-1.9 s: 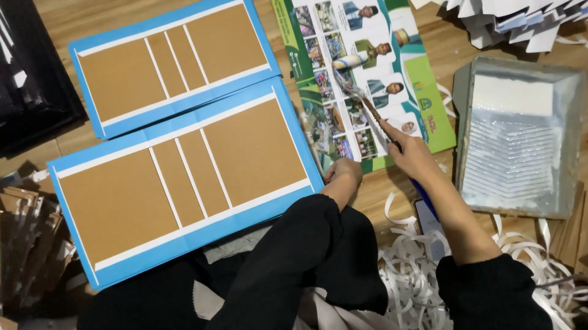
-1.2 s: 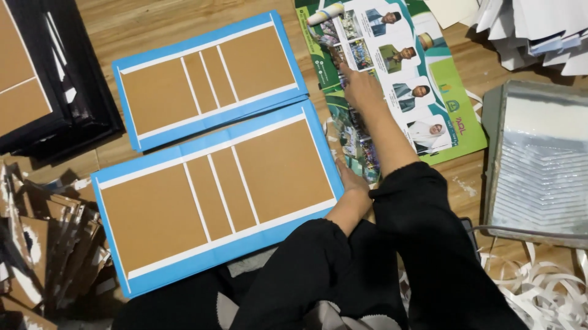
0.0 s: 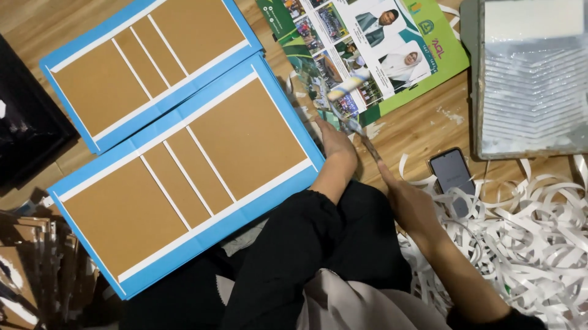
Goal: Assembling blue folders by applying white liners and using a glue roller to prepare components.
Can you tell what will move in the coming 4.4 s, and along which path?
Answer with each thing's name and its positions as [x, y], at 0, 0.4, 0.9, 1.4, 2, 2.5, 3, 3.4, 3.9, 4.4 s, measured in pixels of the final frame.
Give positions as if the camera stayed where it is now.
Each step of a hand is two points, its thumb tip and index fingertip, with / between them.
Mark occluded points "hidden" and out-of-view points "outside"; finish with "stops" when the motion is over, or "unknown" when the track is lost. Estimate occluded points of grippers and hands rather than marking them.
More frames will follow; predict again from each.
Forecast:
glue roller with blue handle: [367, 145] [376, 150] [393, 156] [381, 89] [382, 51] [422, 98] [423, 90] outside outside [326, 25]
left hand: [346, 145]/[338, 142] [346, 149]/[338, 142] [345, 144]/[338, 138] [346, 144]/[340, 136] [344, 145]/[338, 137] [354, 167]/[346, 132] [345, 159]/[336, 146] [353, 160]/[338, 145] [351, 153]/[340, 136] [343, 140]/[335, 133]
right hand: [396, 197]/[384, 166] [400, 200]/[388, 171] [409, 199]/[401, 171] [391, 132]/[384, 110] [392, 95]/[384, 72] [437, 139]/[434, 115] [441, 124]/[432, 98] outside [378, 18]/outside [350, 51]/[332, 30]

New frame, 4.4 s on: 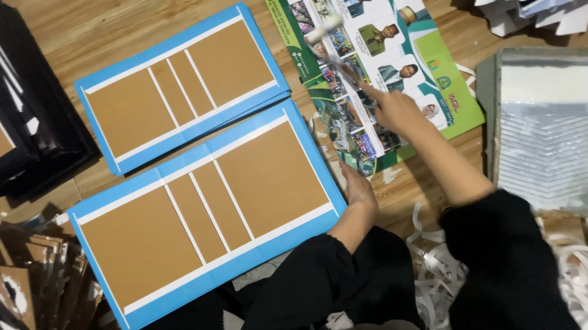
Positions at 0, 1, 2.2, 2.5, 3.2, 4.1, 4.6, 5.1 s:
glue roller with blue handle: [354, 79] [436, 179] [518, 173] stops
printed photo sheet: [367, 75] [367, 75] [367, 75] [367, 75] [367, 75] [367, 75] [365, 84] [364, 88]
left hand: [365, 189]/[356, 180] [367, 187]/[361, 181] [360, 137]/[348, 125] [368, 151]/[358, 137] [363, 202]/[368, 193] [369, 204]/[369, 190] [370, 205]/[369, 191] [366, 158]/[357, 142]
right hand: [378, 108]/[363, 87] [449, 225]/[462, 197] [542, 237]/[567, 252] [496, 291]/[490, 303] [458, 125]/[456, 118] [461, 129]/[455, 122] [442, 129]/[449, 125] [405, 143]/[402, 139]

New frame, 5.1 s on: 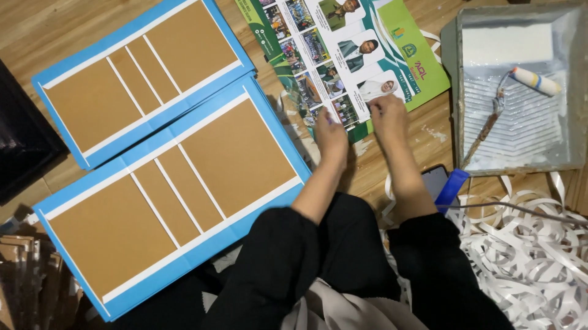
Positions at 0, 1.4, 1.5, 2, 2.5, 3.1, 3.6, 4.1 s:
printed photo sheet: [331, 57] [328, 53] [328, 53] [328, 52] [326, 45] stops
left hand: [334, 126]/[325, 111] [311, 112]/[309, 111] [315, 111]/[313, 109] [332, 123]/[320, 106] [335, 115]/[328, 91] [337, 108]/[325, 87] [338, 106]/[326, 82] [337, 115]/[321, 95]
right hand: [374, 109]/[370, 105] [357, 132]/[350, 124] [358, 132]/[350, 124] [360, 125]/[353, 121] [363, 120]/[356, 113] [345, 99]/[345, 97] [343, 101]/[347, 95] [345, 98]/[349, 80]

